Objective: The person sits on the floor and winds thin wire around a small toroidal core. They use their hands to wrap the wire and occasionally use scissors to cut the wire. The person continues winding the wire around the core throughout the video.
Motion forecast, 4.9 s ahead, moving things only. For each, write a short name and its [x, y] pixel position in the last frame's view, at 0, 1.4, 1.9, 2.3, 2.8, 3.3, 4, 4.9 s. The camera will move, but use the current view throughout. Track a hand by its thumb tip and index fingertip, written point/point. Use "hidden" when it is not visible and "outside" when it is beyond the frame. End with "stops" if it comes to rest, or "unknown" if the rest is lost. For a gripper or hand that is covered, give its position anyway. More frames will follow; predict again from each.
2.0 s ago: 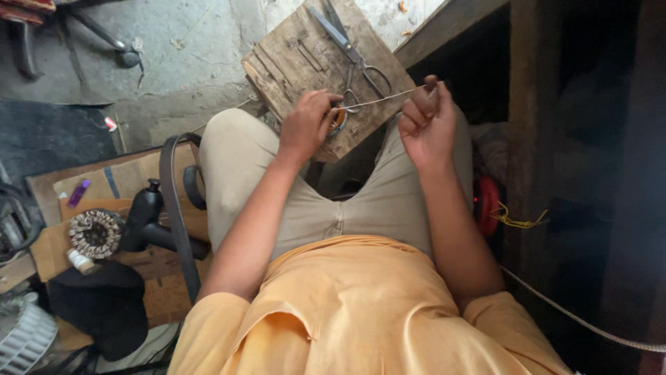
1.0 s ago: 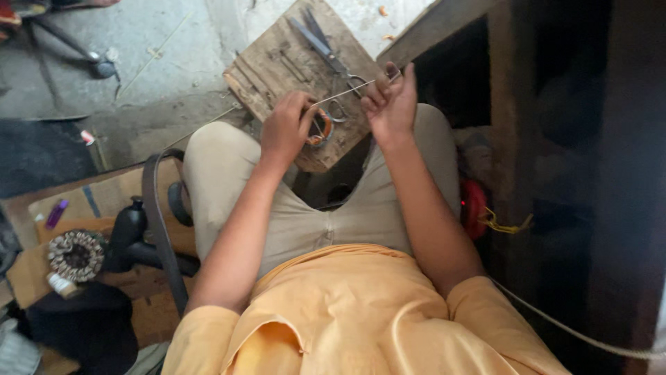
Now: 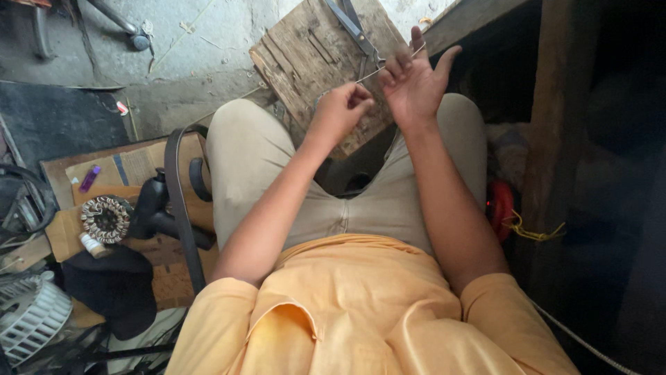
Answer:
thin white winding wire: [370, 74] [364, 83] [369, 85] [361, 88] stops
left hand: [374, 101]/[368, 97] [355, 123]/[341, 105] [350, 113]/[343, 108] [336, 98]/[330, 98] [339, 104]/[333, 100] [342, 111]/[335, 109] [339, 119]/[341, 106] [343, 116]/[341, 108]
right hand: [458, 49]/[412, 35] [371, 94]/[378, 91] [369, 124]/[372, 117] [362, 127]/[366, 126] [357, 121]/[362, 125] [352, 122]/[363, 120] [356, 122]/[363, 120] [349, 124]/[353, 109]

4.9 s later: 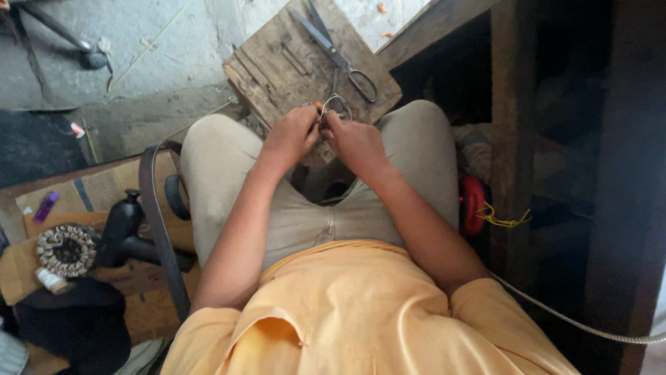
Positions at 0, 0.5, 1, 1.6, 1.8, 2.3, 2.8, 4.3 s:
thin white winding wire: [334, 98] [336, 102] [333, 101] [335, 99] [333, 101] [329, 109] [332, 112] [335, 112]
right hand: [324, 133]/[326, 118] [329, 115]/[330, 112] [335, 106]/[334, 108] [342, 97]/[338, 101] [342, 88]/[337, 90] [367, 96]/[364, 97] [369, 142]/[377, 133] [345, 106]/[349, 101]

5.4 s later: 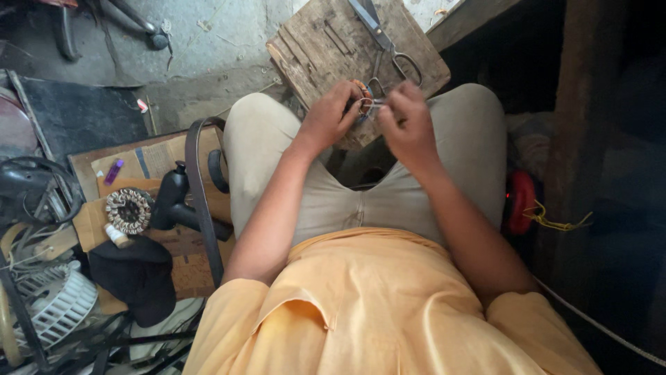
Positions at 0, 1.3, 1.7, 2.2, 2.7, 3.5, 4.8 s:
thin white winding wire: [373, 102] [375, 113] [378, 107] [359, 104] [372, 93] [393, 78] [399, 78]
right hand: [384, 109]/[391, 115] [385, 117]/[393, 121] [398, 106]/[397, 125] [361, 66]/[360, 86] [413, 51]/[406, 60] [434, 67]/[425, 79] [414, 302]/[380, 336]

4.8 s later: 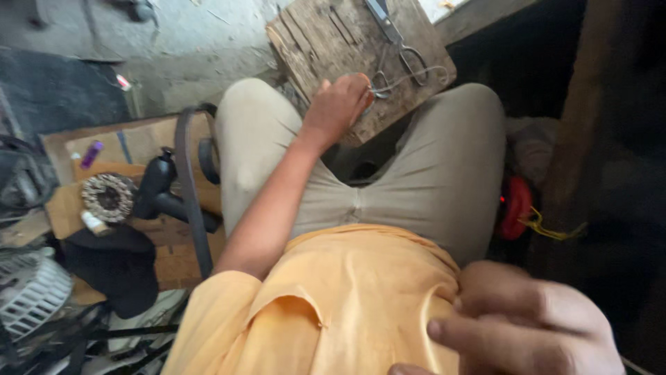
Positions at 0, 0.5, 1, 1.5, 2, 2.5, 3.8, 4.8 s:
thin white winding wire: [410, 77] [410, 76] [410, 76] [436, 74] [440, 75] [443, 73] [433, 98] [395, 98]
right hand: [443, 318]/[414, 355] [443, 79]/[448, 71] [440, 80]/[449, 80] [520, 64]/[523, 60] [532, 56]/[541, 49] [533, 57]/[538, 59] [533, 75]/[535, 73] [424, 114]/[432, 109]

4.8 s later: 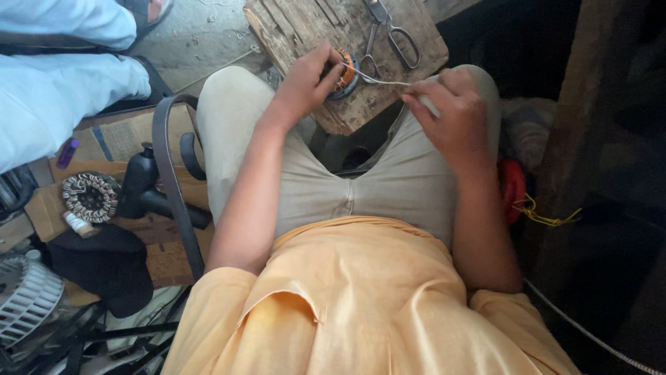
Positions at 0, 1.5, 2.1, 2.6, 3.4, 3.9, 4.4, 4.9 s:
thin white winding wire: [377, 81] [360, 82] [356, 89] [354, 86] [354, 90] [354, 86] [365, 115] [367, 112]
left hand: [341, 69]/[334, 62] [344, 77]/[336, 70] [350, 90]/[344, 79] [349, 86]/[344, 79] [345, 85]/[343, 79] [345, 85]/[344, 76] [346, 83]/[344, 76] [353, 91]/[347, 79]
right hand: [407, 97]/[415, 92] [368, 103]/[364, 95] [361, 100]/[368, 94] [362, 103]/[367, 94] [358, 105]/[365, 89] [346, 99]/[345, 91] [407, 94]/[408, 100] [377, 125]/[387, 133]

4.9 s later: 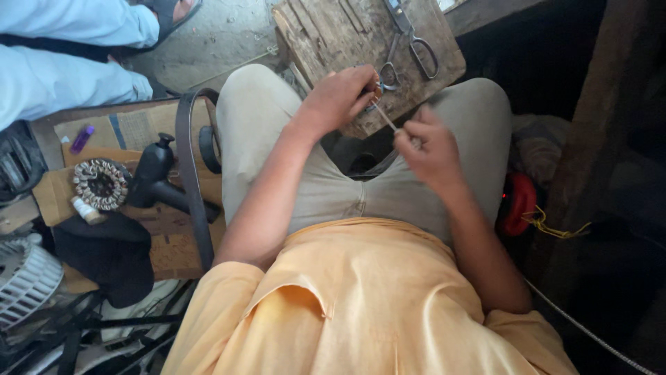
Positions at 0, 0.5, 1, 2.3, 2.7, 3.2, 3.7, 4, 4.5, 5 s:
thin white winding wire: [387, 119] [384, 110] [374, 103] [374, 107] [376, 104] stops
left hand: [374, 97]/[369, 85] [375, 97]/[372, 88] [369, 109]/[368, 79] [131, 210]/[126, 206] [189, 161]/[187, 162] [378, 104]/[375, 79] [374, 103]/[367, 91] [373, 102]/[369, 87] [373, 99]/[368, 91] [369, 103]/[366, 96]
right hand: [396, 131]/[405, 140] [393, 115]/[406, 127] [379, 111]/[389, 117] [371, 119]/[384, 120] [374, 114]/[388, 119] [382, 105]/[391, 115] [386, 103]/[389, 104] [378, 107]/[385, 103] [380, 101]/[389, 107] [385, 100]/[383, 114]

